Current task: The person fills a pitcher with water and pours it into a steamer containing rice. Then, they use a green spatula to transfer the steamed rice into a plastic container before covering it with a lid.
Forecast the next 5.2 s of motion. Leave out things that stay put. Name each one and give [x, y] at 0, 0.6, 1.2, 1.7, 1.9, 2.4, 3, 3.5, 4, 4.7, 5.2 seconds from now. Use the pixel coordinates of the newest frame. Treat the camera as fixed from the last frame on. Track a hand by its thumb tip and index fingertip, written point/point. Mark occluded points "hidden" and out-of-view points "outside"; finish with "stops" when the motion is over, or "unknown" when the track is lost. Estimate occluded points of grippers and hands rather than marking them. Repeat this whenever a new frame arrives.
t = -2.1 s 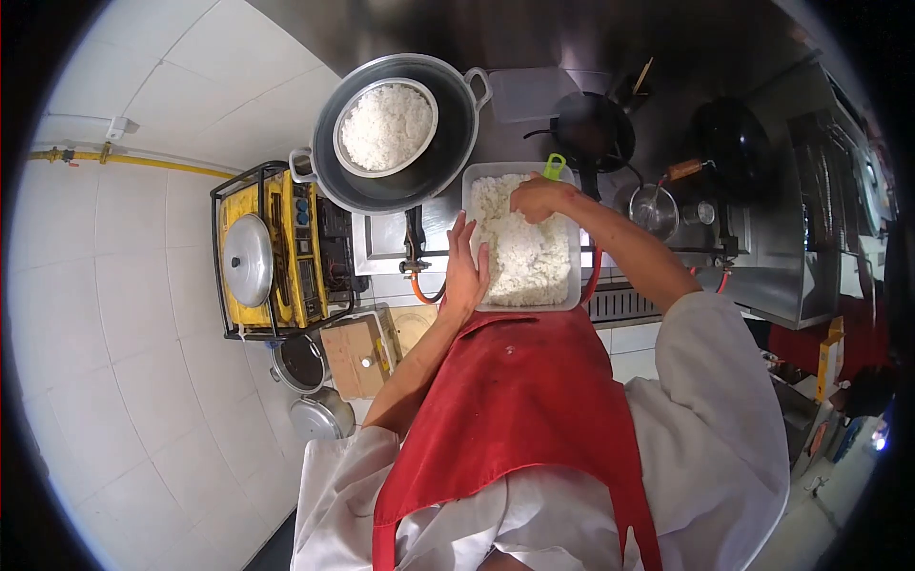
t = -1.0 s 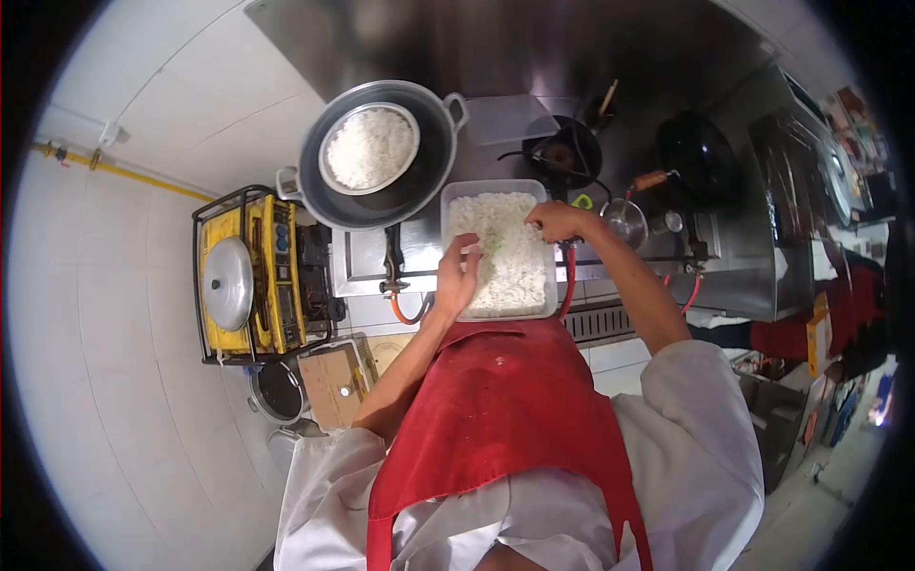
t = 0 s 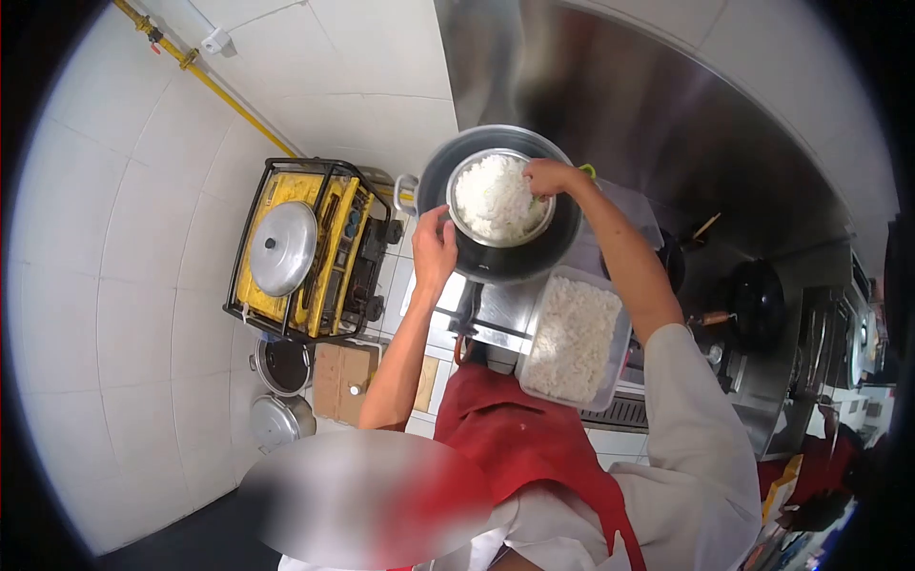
green plastic rice spatula: [543, 187] [510, 145] [542, 147] [529, 162] [528, 152] [510, 173] [613, 224] [615, 306] [585, 352] [605, 334] [591, 373]
left hand: [451, 223]/[447, 209] [452, 191]/[449, 179] [466, 169]/[467, 159] [453, 174]/[454, 169] [452, 175]/[454, 170] [451, 174]/[452, 171] [456, 173]/[455, 166] [543, 340]/[536, 318] stops
right hand: [540, 193]/[531, 190] [505, 153]/[501, 152] [537, 147]/[541, 151] [518, 162]/[521, 159] [517, 154]/[519, 151] [501, 173]/[503, 167] [598, 227]/[599, 226] [606, 305]/[608, 301] [575, 352]/[576, 350] [591, 336]/[591, 335] [586, 375]/[589, 369]

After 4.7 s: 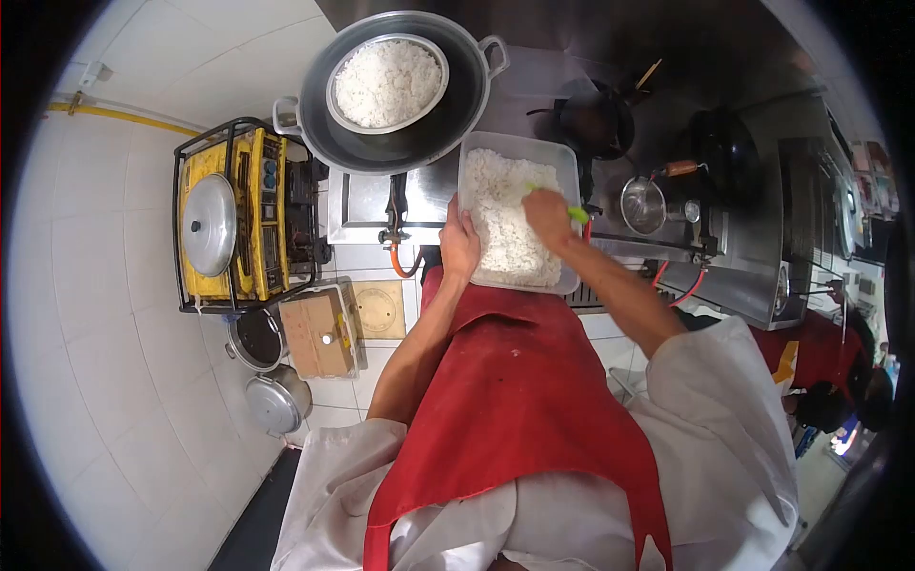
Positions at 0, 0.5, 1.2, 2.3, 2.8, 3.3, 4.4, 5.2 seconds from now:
green plastic rice spatula: [552, 201] [542, 247] [544, 167] [548, 178] [557, 188] [552, 158] [403, 60] [414, 49]
left hand: [465, 212]/[457, 193] [467, 216]/[460, 196] [468, 218]/[460, 199] [470, 215]/[453, 195] [502, 215]/[500, 185] [437, 219]/[438, 188] [332, 183]/[333, 177] [385, 100]/[371, 86]
right hand: [535, 206]/[535, 206] [536, 250]/[538, 242] [535, 172]/[536, 175] [549, 197]/[543, 197] [570, 190]/[566, 186] [567, 158]/[554, 162] [411, 59]/[406, 62] [416, 52]/[409, 50]

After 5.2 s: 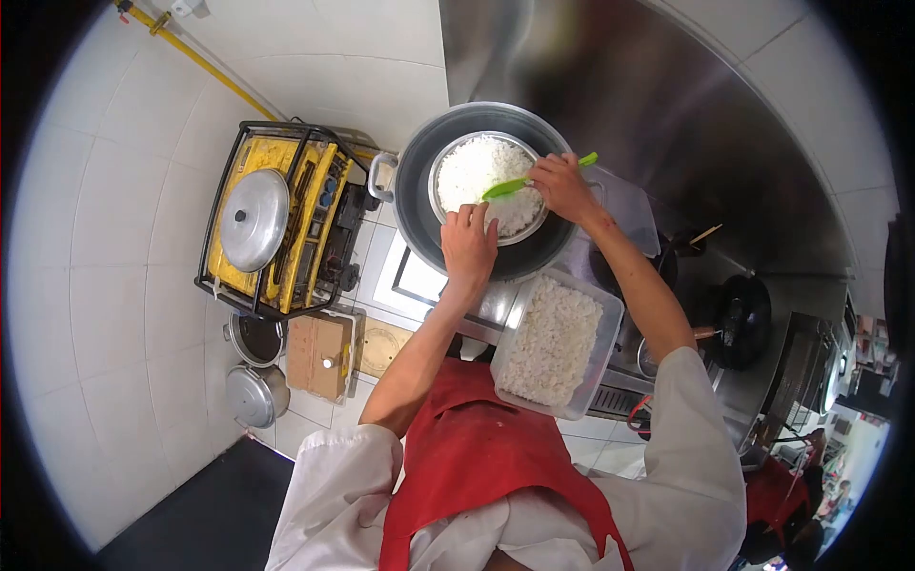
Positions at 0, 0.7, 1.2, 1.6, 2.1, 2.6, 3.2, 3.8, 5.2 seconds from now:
green plastic rice spatula: [535, 178] [550, 203] [546, 185] [619, 278] [569, 333] [582, 343] [600, 350] [560, 210] [498, 171]
left hand: [493, 224]/[487, 206] [470, 228]/[466, 220] [452, 231]/[449, 229] [504, 335]/[500, 325] [507, 364]/[513, 330] [519, 344]/[523, 324] [550, 348]/[555, 339] [430, 242]/[434, 241] [445, 208]/[432, 196]
right hand: [535, 182]/[530, 178] [541, 208]/[541, 208] [536, 186]/[541, 179] [609, 274]/[609, 271] [554, 346]/[552, 342] [579, 355]/[570, 347] [600, 358]/[599, 354] [553, 219]/[548, 212] [490, 177]/[491, 169]

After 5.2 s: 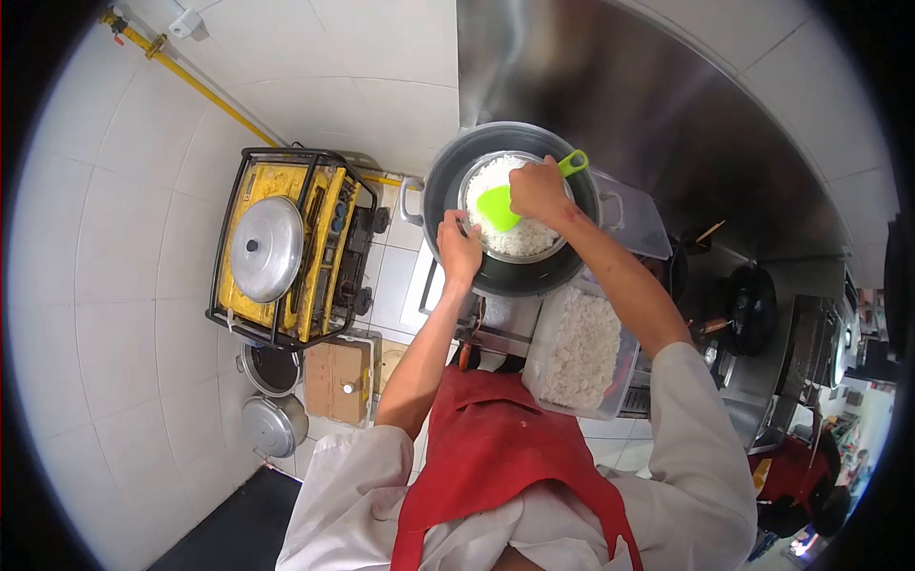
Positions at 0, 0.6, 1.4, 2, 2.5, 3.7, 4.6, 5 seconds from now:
green plastic rice spatula: [529, 191] [580, 168] [600, 314] [609, 346] [635, 274] [599, 192] [574, 354] [574, 354]
left hand: [478, 230]/[464, 218] [477, 227]/[468, 217] [548, 343]/[541, 334] [529, 329]/[522, 327] [496, 253]/[481, 231] [468, 224]/[459, 210] [538, 350]/[530, 350] [547, 383]/[542, 380]
right hand: [522, 197]/[522, 189] [571, 173]/[575, 168] [596, 319]/[594, 315] [607, 356]/[603, 349] [636, 277]/[633, 273] [589, 189]/[588, 186] [627, 315]/[633, 307] [666, 244]/[665, 247]

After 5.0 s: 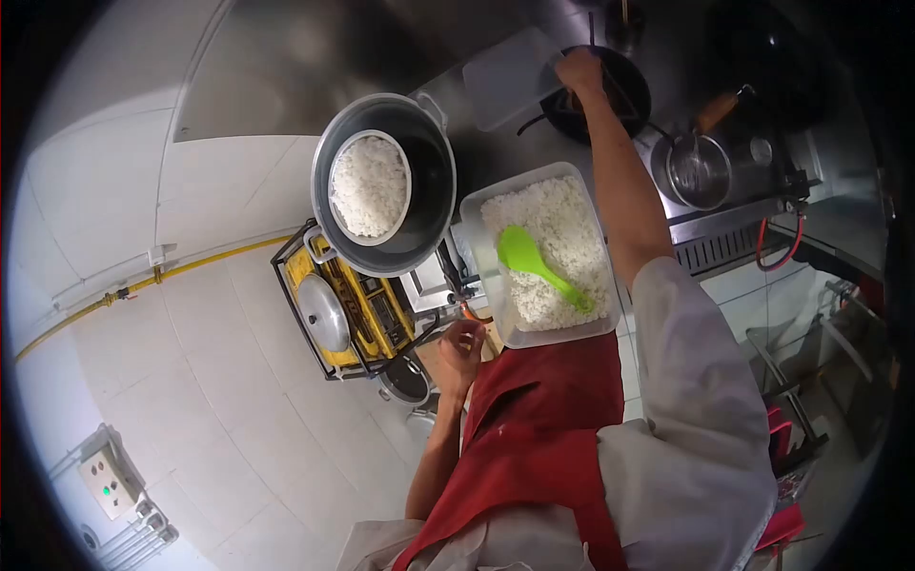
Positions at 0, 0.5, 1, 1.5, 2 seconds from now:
translucent plastic container lid: [512, 79] [607, 110] [574, 299] [541, 266] [489, 296]
left hand: [482, 328]/[478, 326] [550, 292]/[553, 280] [517, 291]/[520, 269] [502, 283]/[491, 275] [423, 325]/[432, 330]
right hand: [560, 64]/[570, 66] [700, 157]/[696, 156] [607, 402]/[615, 391] [509, 349]/[507, 337] [595, 267]/[592, 260]

